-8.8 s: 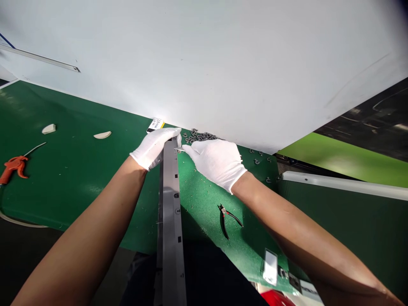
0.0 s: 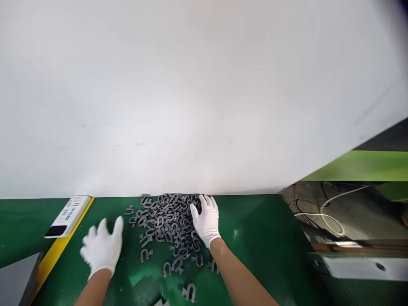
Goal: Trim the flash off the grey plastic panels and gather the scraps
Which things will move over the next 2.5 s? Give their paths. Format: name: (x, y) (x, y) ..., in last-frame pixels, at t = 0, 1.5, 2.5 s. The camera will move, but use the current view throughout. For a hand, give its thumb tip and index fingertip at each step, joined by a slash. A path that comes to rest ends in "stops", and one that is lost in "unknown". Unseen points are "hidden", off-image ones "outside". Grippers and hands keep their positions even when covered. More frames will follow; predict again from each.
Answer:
heap of grey U-shaped plastic scraps: (175, 223) (165, 281) hidden
left hand: (124, 216)/(110, 217) outside/(117, 284) unknown
right hand: (190, 206)/(198, 196) (194, 241)/(160, 237) unknown

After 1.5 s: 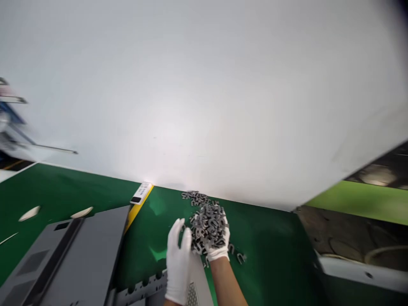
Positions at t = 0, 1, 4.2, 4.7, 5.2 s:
heap of grey U-shaped plastic scraps: (208, 227) outside hidden hidden hidden
smaller heap of grey U-shaped plastic scraps: (196, 199) (196, 199) (196, 199) (196, 199) (200, 213)
left hand: (188, 229)/(186, 219) outside outside/(196, 296) (198, 271)/(198, 282) (196, 222)/(182, 204)
right hand: (225, 212)/(207, 205) outside outside (242, 299)/(259, 269) (198, 220)/(212, 204)

